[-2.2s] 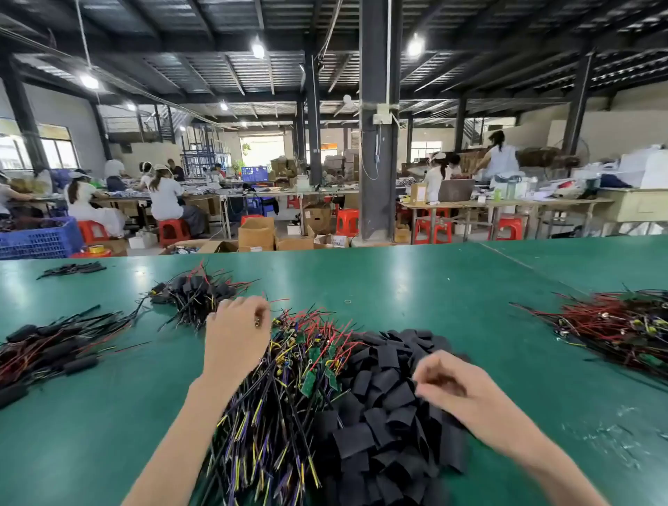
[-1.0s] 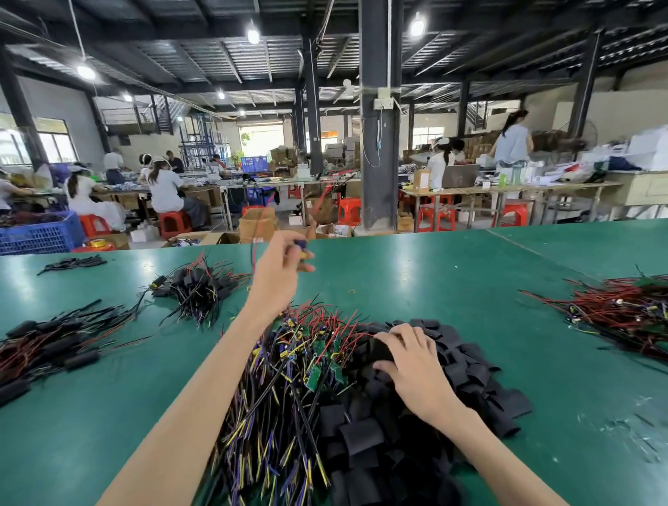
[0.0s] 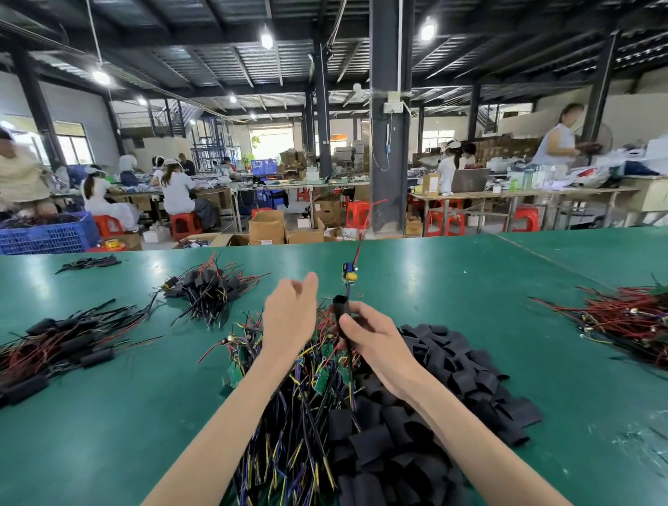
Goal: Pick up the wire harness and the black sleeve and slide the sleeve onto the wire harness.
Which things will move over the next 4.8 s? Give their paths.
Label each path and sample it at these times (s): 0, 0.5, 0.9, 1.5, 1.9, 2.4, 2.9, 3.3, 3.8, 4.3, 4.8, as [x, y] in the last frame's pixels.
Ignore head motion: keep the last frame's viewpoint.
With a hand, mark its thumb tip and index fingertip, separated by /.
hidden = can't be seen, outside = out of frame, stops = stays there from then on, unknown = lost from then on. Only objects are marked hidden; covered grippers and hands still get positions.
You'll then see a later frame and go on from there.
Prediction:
wire harness with circuit board: [350, 274] [325, 295] [295, 340] [305, 377] [310, 387] [311, 389] [314, 394] [337, 411] [349, 401] [348, 409] [348, 424]
black sleeve: [340, 311] [333, 343] [393, 362] [398, 386] [394, 391] [395, 391] [392, 390] [360, 416] [387, 388] [370, 403] [366, 418]
left hand: [312, 274]/[312, 293] [325, 293]/[338, 293] [310, 336]/[300, 340] [297, 380]/[308, 378] [308, 382]/[317, 380] [308, 387]/[318, 384] [315, 388]/[324, 386] [345, 411]/[354, 370] [345, 406]/[337, 405] [337, 412]/[333, 425] [339, 426]/[329, 433]
right hand: [337, 318]/[329, 310] [334, 345]/[314, 338] [379, 375]/[381, 352] [392, 395]/[397, 372] [385, 393]/[389, 368] [388, 396]/[382, 369] [382, 396]/[381, 366] [362, 431]/[358, 401] [395, 399]/[382, 373] [373, 410]/[360, 384] [367, 422]/[353, 393]

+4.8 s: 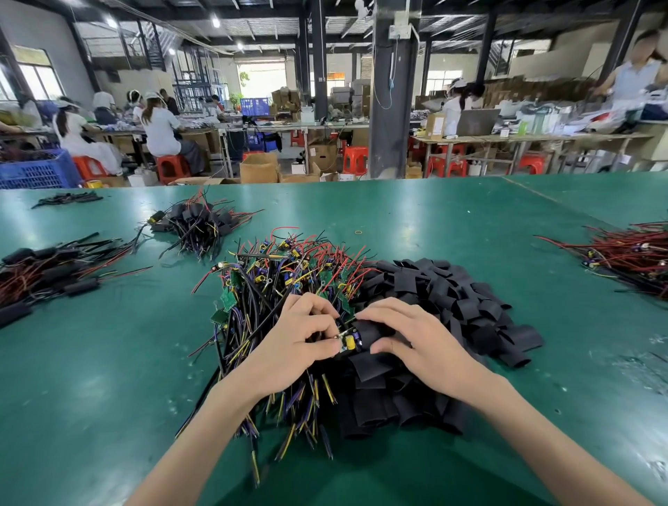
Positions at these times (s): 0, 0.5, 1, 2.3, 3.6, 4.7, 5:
wire harness with circuit board: [350, 340] [349, 335] [349, 336] [200, 324] [193, 333] stops
black sleeve: [368, 334] [361, 339] [359, 341] [202, 319] [195, 326] stops
wire harness with circuit board: hidden hidden hidden hidden [264, 281] [281, 293] [281, 295]
left hand: [339, 344]/[328, 351] [344, 341]/[336, 346] [349, 337]/[347, 328] [189, 335]/[188, 323] [269, 279]/[267, 274] [293, 291]/[296, 288] [292, 293]/[296, 290]
right hand: [368, 341]/[354, 313] [364, 345]/[353, 324] [361, 345]/[350, 324] [416, 311]/[411, 295] [379, 345]/[379, 318] [388, 317]/[393, 282] [392, 312]/[404, 277]

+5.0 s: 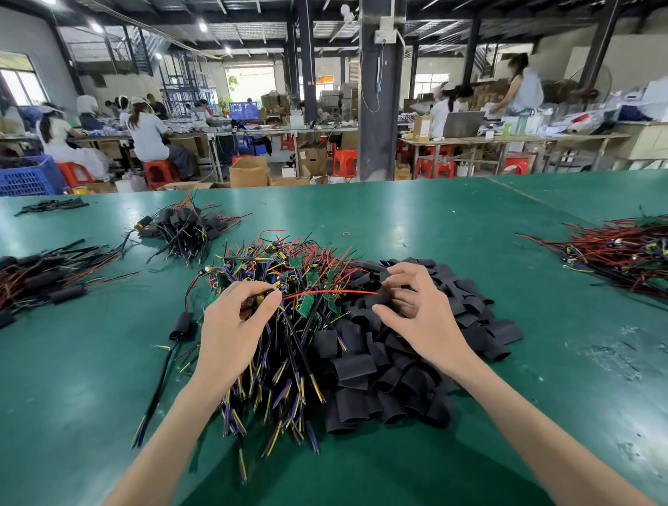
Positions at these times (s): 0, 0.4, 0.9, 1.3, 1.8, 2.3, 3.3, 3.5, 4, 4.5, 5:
wire harness with circuit board: [266, 295] [260, 293] [256, 298] [264, 302] [316, 319] [320, 330] [172, 253] [157, 313] [156, 337] stops
black sleeve: [380, 302] [378, 303] [378, 302] [375, 304] [349, 320] [343, 329] [182, 244] [162, 307] [159, 331] stops
wire harness with circuit board: hidden hidden hidden hidden hidden hidden hidden hidden hidden [284, 296] [302, 285]
black sleeve: hidden hidden hidden hidden hidden hidden hidden hidden [355, 339] [364, 310] [385, 301]
left hand: [277, 293]/[281, 291] [270, 289]/[273, 287] [272, 292]/[276, 289] [282, 302]/[286, 293] [321, 324]/[323, 302] [325, 337]/[330, 320] [167, 263]/[167, 243] [143, 318]/[151, 309] [164, 343]/[142, 335] [295, 285]/[295, 283] [307, 283]/[299, 281]
right hand: [375, 310]/[386, 276] [373, 314]/[385, 273] [375, 315]/[384, 275] [373, 317]/[380, 276] [353, 332]/[343, 300] [344, 342]/[337, 303] [368, 315]/[361, 288] [352, 366]/[344, 350] [350, 338]/[341, 329] [358, 320]/[350, 286] [375, 304]/[372, 278]

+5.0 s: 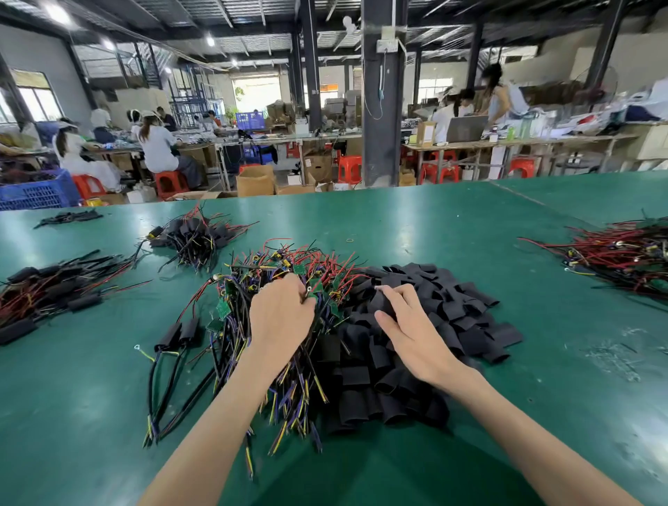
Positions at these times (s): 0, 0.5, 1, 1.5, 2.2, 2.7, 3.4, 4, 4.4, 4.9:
wire harness with circuit board: [306, 291] [241, 213] [294, 302] [303, 315] [333, 331] [329, 344] [325, 335] [329, 336] stops
black sleeve: [385, 306] [394, 308] [391, 319] [389, 317] [352, 341] [362, 337] [356, 344] stops
left hand: [310, 289]/[302, 288] [245, 212]/[258, 189] [295, 298]/[294, 302] [306, 310]/[309, 314] [327, 342]/[347, 301] [320, 332]/[322, 352] [312, 320]/[321, 323] [316, 322]/[322, 324] [327, 328]/[327, 328] [332, 331]/[331, 325]
right hand: [375, 309]/[373, 284] [384, 312]/[380, 287] [376, 326]/[374, 298] [378, 328]/[377, 300] [354, 356]/[343, 323] [362, 345]/[349, 315] [349, 354]/[339, 325] [345, 354]/[335, 328] [346, 355]/[340, 327] [341, 357]/[330, 328]

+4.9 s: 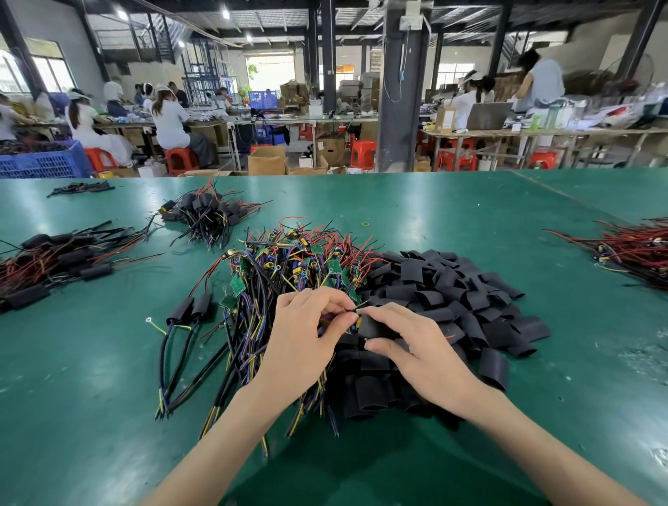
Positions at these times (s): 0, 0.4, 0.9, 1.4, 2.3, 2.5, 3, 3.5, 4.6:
wire harness with circuit board: [356, 318] [352, 317] [358, 322] [352, 319] [179, 310] [177, 314] [182, 319] stops
black sleeve: [376, 327] [370, 326] [375, 329] [370, 328] [184, 302] [178, 309] [183, 313] stops
left hand: [354, 312]/[354, 306] [352, 316]/[351, 304] [354, 319]/[353, 304] [351, 319]/[356, 305] [179, 319]/[171, 310] [170, 327]/[157, 321] [290, 242]/[281, 239] [270, 203]/[273, 201] [287, 244]/[263, 252]
right hand: [363, 339]/[352, 309] [378, 342]/[358, 303] [367, 335]/[356, 312] [363, 339]/[352, 310] [391, 330]/[392, 307] [388, 330]/[387, 311] [377, 334]/[370, 310] [388, 333]/[375, 309] [392, 340]/[366, 314]

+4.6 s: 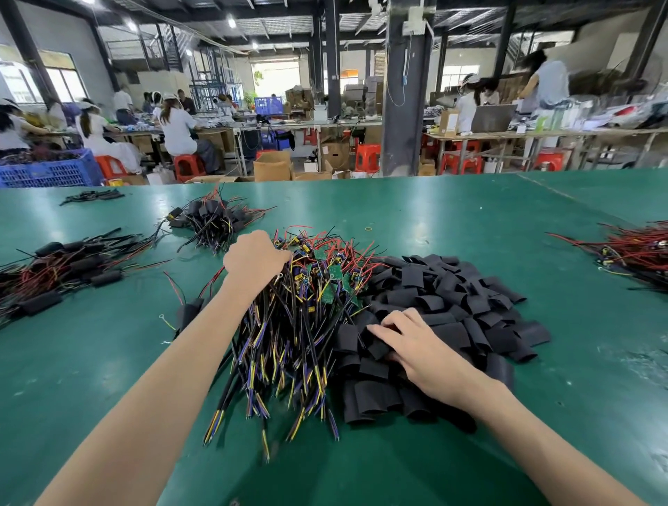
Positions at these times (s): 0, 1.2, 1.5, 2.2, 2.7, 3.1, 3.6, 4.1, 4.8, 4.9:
wire harness with circuit board: [284, 254] [275, 171] [313, 282] [310, 306] [317, 318] [344, 329] [350, 337] [346, 342] [179, 245] [169, 273]
black sleeve: [380, 339] [398, 311] [401, 316] [399, 317] [394, 320] [371, 332] [372, 335] [362, 341] [178, 235] [171, 264]
left hand: [289, 251]/[266, 259] [279, 152]/[290, 167] [306, 277]/[317, 280] [311, 304]/[322, 303] [321, 315]/[326, 314] [349, 341]/[347, 313] [357, 349]/[354, 331] [347, 343]/[346, 335] [178, 256]/[164, 243] [161, 276]/[157, 269]
right hand: [392, 345]/[367, 319] [390, 319]/[380, 290] [389, 329]/[386, 300] [389, 329]/[390, 300] [390, 336]/[383, 306] [372, 344]/[361, 314] [374, 347]/[362, 318] [370, 351]/[358, 324] [386, 316]/[385, 279] [384, 321]/[381, 284]

